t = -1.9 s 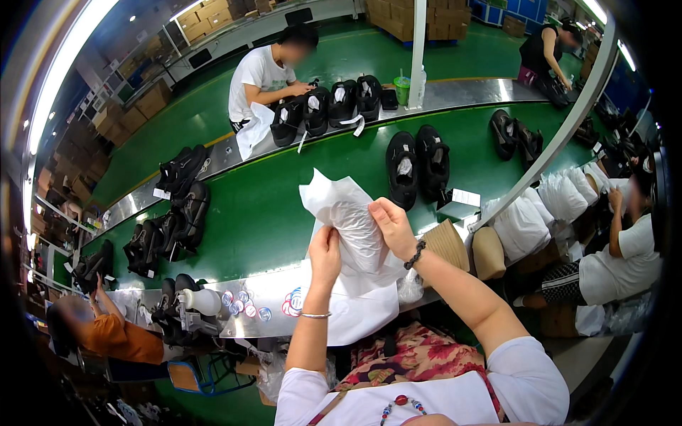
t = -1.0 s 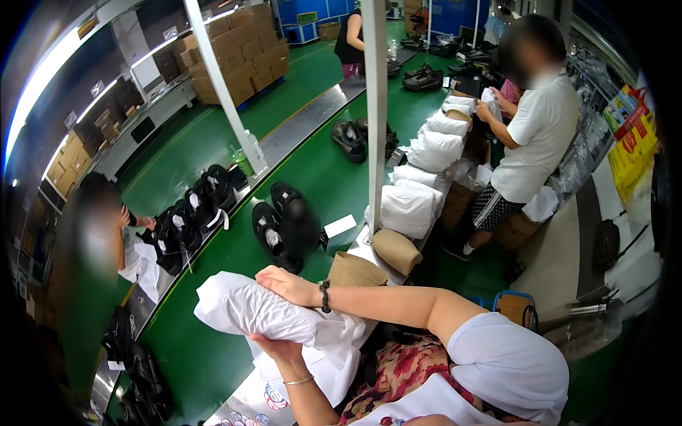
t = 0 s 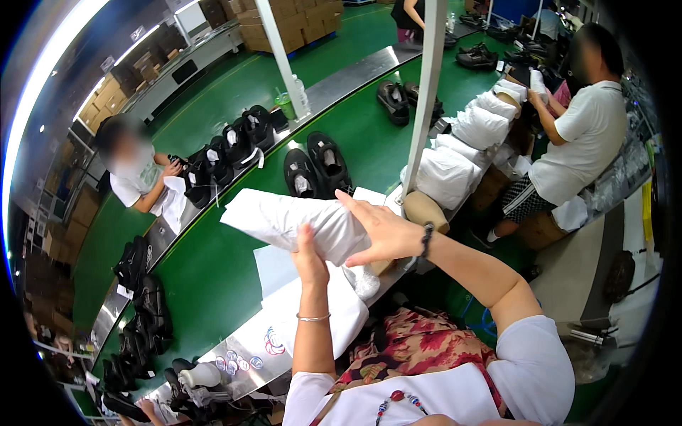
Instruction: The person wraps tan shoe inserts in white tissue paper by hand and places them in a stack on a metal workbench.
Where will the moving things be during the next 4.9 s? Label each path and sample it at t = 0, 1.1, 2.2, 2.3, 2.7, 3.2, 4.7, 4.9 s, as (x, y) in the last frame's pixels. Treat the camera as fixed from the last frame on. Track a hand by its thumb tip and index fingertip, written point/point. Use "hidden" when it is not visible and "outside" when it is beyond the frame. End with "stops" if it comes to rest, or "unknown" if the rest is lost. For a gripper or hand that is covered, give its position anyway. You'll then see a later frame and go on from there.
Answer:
shoe insert wrapped in white tissue: (298, 225) (342, 222) (466, 169) (475, 174) (470, 155) (485, 148) (520, 149) (514, 123)
left hand: (304, 227)/(307, 217) (364, 232)/(366, 209) (488, 189)/(475, 175) (500, 194)/(487, 172) (483, 164)/(474, 160) (482, 146)/(458, 135) (445, 151)/(437, 149) (454, 137)/(448, 136)
right hand: (352, 262)/(343, 193) (419, 225)/(415, 227) (519, 173)/(500, 171) (509, 178)/(499, 173) (513, 173)/(510, 156) (505, 168)/(517, 144) (527, 158)/(534, 155) (520, 135)/(530, 127)

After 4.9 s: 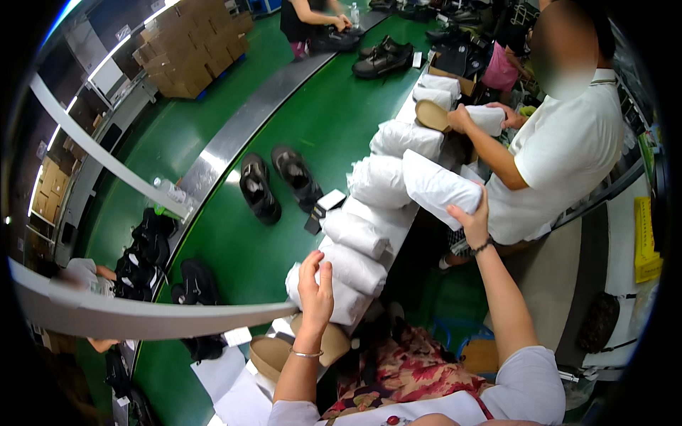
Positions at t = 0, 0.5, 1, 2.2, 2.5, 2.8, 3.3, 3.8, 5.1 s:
shoe insert wrapped in white tissue: (440, 190) (398, 172) (395, 174) (379, 186) stops
white shoe hang tag: (237, 337) (237, 337) (237, 337) (237, 337) (237, 337) (237, 337) (237, 337) (237, 337) (224, 356)
left hand: (327, 264)/(322, 256) (369, 160)/(355, 160) (370, 157)/(348, 157) unknown
right hand: (451, 209)/(469, 185) (416, 187)/(425, 159) (407, 192)/(421, 166) (301, 416)/(300, 413) (287, 406)/(287, 402) (312, 400)/(311, 398) (289, 410)/(289, 406) (257, 383)/(259, 374) (238, 359)/(240, 344)

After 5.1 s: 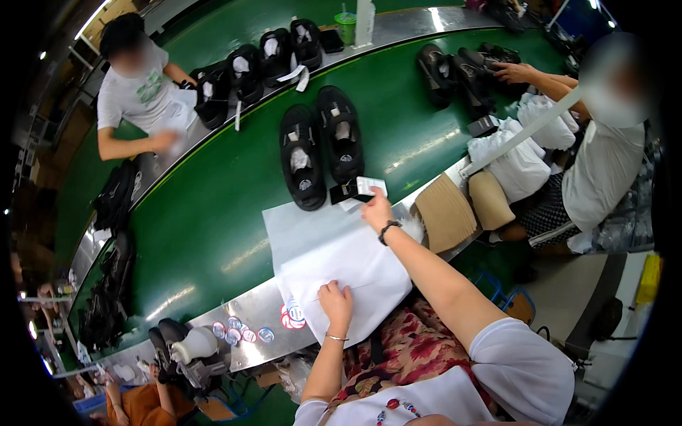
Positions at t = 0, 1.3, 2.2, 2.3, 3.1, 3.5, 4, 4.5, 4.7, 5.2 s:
white tissue paper sheet: (346, 272) (397, 290) (403, 248) (402, 247) (398, 241) (403, 244) (513, 229) (498, 231) (506, 228) (503, 224)
tan cardboard shoe insert: (445, 211) (445, 211) (447, 199) (446, 198) (461, 194) (508, 195) (498, 186) (503, 212) (503, 182) hidden
white shoe hang tag: (371, 186) (361, 219) stops
left hand: (346, 288)/(337, 284) (394, 275)/(398, 262) (430, 209)/(409, 207) (430, 208)/(406, 207) (428, 209)/(399, 210) (425, 213)/(410, 209) (523, 232)/(510, 206) (498, 215)/(490, 181) (505, 220)/(499, 185) (503, 239)/(519, 210)
right hand: (362, 205)/(372, 188) (416, 333)/(419, 323) (448, 213)/(443, 216) (449, 211)/(443, 214) (456, 207)/(455, 211) (520, 199)/(514, 200) (511, 211)/(503, 212) (514, 223)/(505, 221) (514, 216)/(505, 210) (505, 219)/(499, 200)

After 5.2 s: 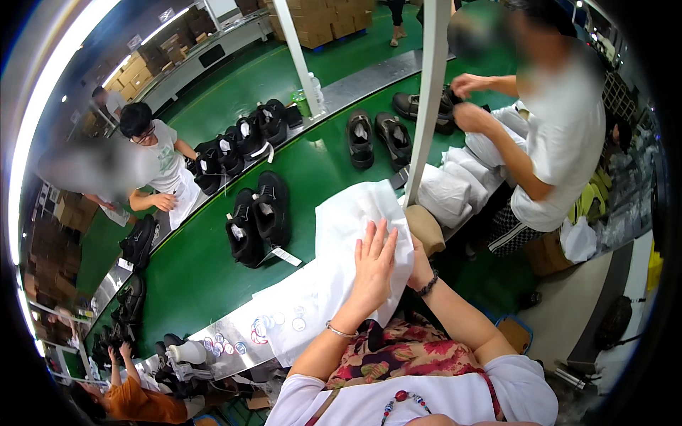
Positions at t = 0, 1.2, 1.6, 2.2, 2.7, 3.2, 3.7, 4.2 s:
white tissue paper sheet: (360, 243) (376, 258) (370, 230) (388, 256) (392, 273) (385, 260) (380, 246) (390, 241)
tan cardboard shoe insert: hidden (376, 221) (374, 227) (385, 244) (387, 250) (384, 245) (378, 236) (388, 228)
left hand: (387, 258)/(392, 230) (395, 260)/(389, 238) (393, 249)/(352, 220) (395, 275)/(366, 236) (374, 263)/(372, 248) (372, 261)/(367, 244) (370, 248)/(371, 236) (362, 241)/(372, 231)
right hand: (393, 241)/(388, 226) (400, 245)/(392, 240) (378, 238)/(401, 194) (392, 217)/(393, 211) (398, 210)/(392, 210) (424, 207)/(437, 190) (386, 266)/(381, 239) (392, 257)/(408, 214)

